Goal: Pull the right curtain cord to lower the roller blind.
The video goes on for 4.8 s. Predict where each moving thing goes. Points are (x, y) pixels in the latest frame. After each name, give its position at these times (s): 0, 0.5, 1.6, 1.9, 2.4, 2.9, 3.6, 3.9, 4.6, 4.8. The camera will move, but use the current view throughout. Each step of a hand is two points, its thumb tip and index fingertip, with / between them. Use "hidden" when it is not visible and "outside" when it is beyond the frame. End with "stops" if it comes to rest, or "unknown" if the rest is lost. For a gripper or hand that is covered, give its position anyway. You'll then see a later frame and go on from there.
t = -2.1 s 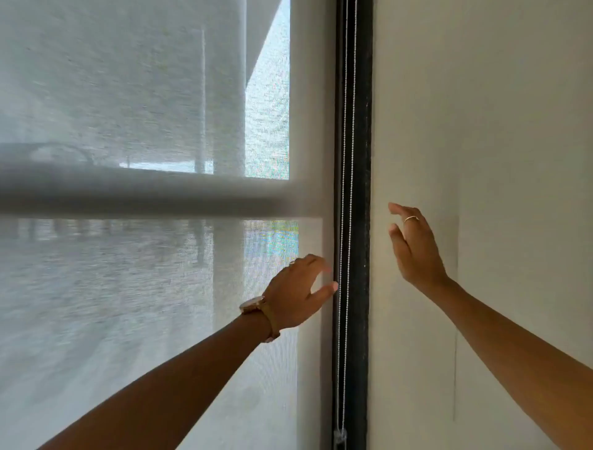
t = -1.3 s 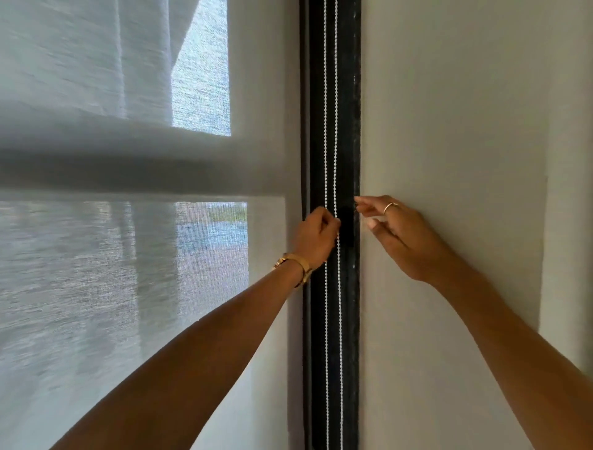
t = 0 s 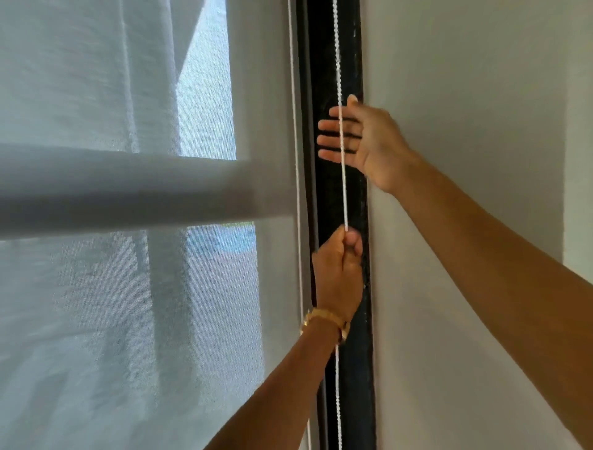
white beaded cord loop: (346, 223) (354, 318) (342, 303) (337, 311) (352, 312) (361, 309) (355, 299) (359, 297) (359, 306) (358, 307)
grey mesh roller blind: (148, 223) (126, 325) (127, 300) (144, 324) (157, 340) (168, 337) (144, 293) (140, 299) (131, 261) (123, 255)
left hand: (347, 235)/(360, 252) (356, 413)/(363, 442) (317, 112)/(343, 116) (325, 152)/(346, 160) (350, 381)/(366, 403) (332, 338)/(337, 327) (343, 174)/(366, 183) (344, 185)/(363, 196) (354, 332)/(372, 340) (352, 351)/(370, 358)
right hand: (347, 101)/(328, 114) (350, 178)/(332, 189) (349, 388)/(337, 414) (364, 330)/(334, 333) (355, 175)/(329, 177) (356, 200)/(350, 198) (349, 385)/(349, 405) (362, 328)/(342, 323) (365, 183)/(340, 188) (361, 171)/(335, 178)

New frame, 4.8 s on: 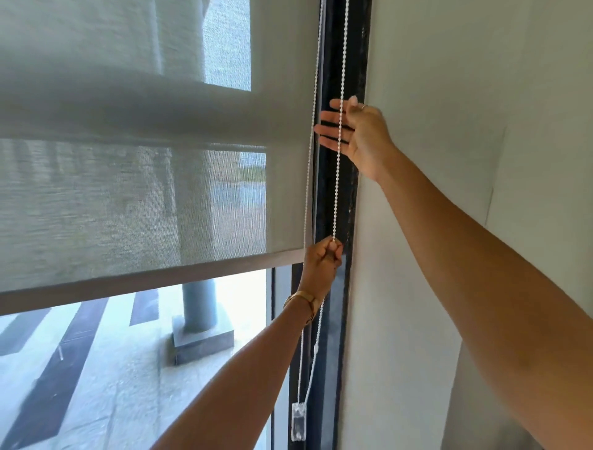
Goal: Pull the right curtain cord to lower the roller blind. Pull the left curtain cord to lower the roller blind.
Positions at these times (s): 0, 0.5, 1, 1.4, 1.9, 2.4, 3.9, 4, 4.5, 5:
white beaded cord loop: (335, 218) (365, 196) (355, 198) (355, 210) (328, 206) (333, 183) (320, 231) (320, 231) hidden hidden
grey mesh roller blind: (156, 144) (137, 110) (158, 94) (174, 80) (163, 67) (148, 30) (157, 100) (157, 100) (157, 100) hidden
left hand: (329, 255)/(340, 259) (342, 263)/(356, 281) (332, 104)/(361, 124) (356, 145)/(369, 148) (324, 152)/(336, 155) (329, 214)/(337, 215) (303, 298)/(307, 288) (280, 319)/(280, 302) outside unknown
right hand: (350, 100)/(329, 107) (369, 160)/(363, 160) (351, 238)/(345, 236) (348, 269)/(345, 278) (366, 200)/(341, 201) (345, 96)/(335, 91) (331, 276)/(336, 256) (306, 294)/(314, 270) outside unknown

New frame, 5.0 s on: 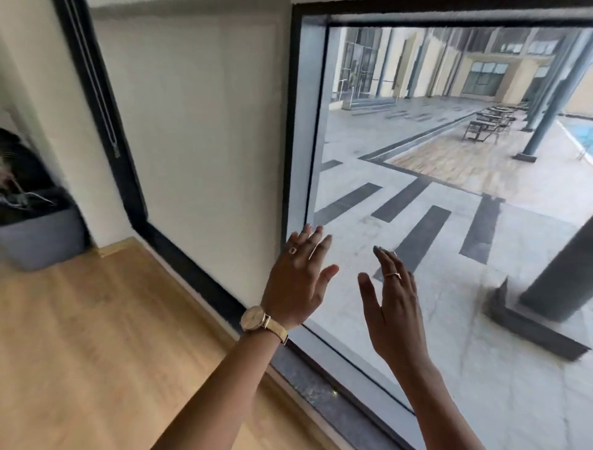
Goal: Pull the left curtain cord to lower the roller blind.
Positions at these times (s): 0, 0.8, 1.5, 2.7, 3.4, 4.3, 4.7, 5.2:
white beaded cord loop: (95, 79) (95, 79) (95, 79) (95, 79) (67, 22) (74, 37) (69, 47) (69, 39)
grey mesh roller blind: (204, 148) (204, 148) (204, 148) (204, 148) (204, 148) (77, 34) (69, 42) (73, 39)
left hand: (334, 264)/(329, 236) (142, 156)/(141, 143) (103, 95)/(103, 86) (83, 55)/(77, 46) (57, 3)/(64, 2) (74, 68)/(77, 67) (91, 96)/(89, 97) (42, 3)/(54, 7)
right hand: (364, 275)/(375, 248) (168, 151)/(179, 143) (106, 97)/(113, 92) (82, 44)/(85, 44) outside/(69, 3) outside outside (72, 46)/(68, 49)

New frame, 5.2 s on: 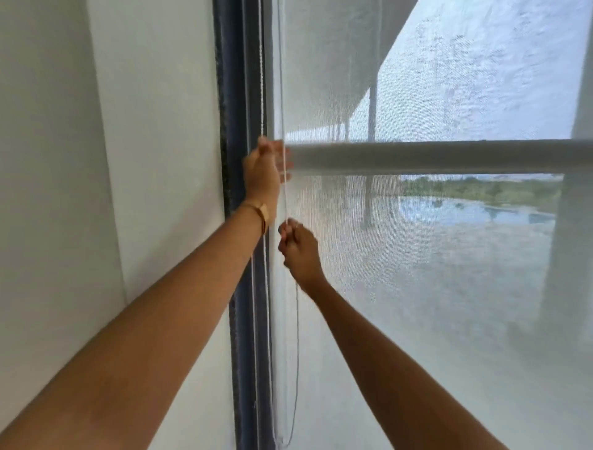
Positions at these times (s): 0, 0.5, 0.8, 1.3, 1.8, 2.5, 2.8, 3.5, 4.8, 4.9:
white beaded cord loop: (286, 218) (278, 239) (265, 240) (272, 241) (282, 234) (289, 222) (283, 226) (270, 211) (285, 218) (291, 218)
grey mesh roller blind: (435, 223) (417, 240) (415, 239) (410, 230) (404, 209) (410, 192) (413, 187) (411, 161) (404, 125) (403, 119)
left hand: (263, 137)/(287, 146) (267, 126)/(281, 129) (263, 200)/(274, 211) (269, 258)/(278, 272) (282, 318)/(290, 331) (263, 131)/(296, 150) (273, 113)/(294, 114) (267, 188)/(279, 198) (269, 274)/(292, 281) (260, 244)/(287, 246)
right hand: (289, 233)/(280, 242) (279, 322)/(271, 329) (264, 325)/(253, 326) (273, 135)/(252, 144) (276, 94)/(255, 90) (290, 242)/(279, 242) (285, 271)/(279, 278) (292, 183)/(269, 209) (293, 146)/(283, 137) (288, 162)/(279, 155)

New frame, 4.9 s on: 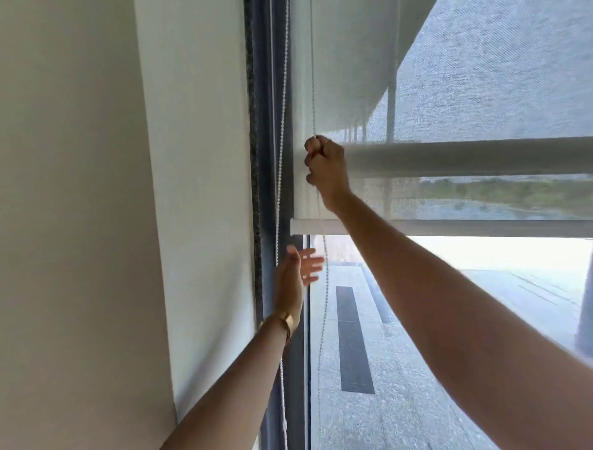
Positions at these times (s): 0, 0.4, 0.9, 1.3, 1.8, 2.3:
white beaded cord loop: (322, 223) (317, 210) (309, 212) (291, 190) (290, 190) (301, 208)
grey mesh roller blind: (443, 119) (443, 93) (442, 82) (433, 69) (434, 66) (487, 51)
left hand: (291, 249)/(317, 251) (275, 166)/(299, 182) (307, 148)/(322, 151) (287, 158)/(300, 167) (287, 168)/(298, 178) (312, 174)/(317, 177)
right hand: (319, 166)/(311, 159) (319, 232)/(313, 234) (313, 251)/(309, 261) (289, 261)/(290, 268) (289, 261)/(283, 272) (319, 268)/(304, 268)

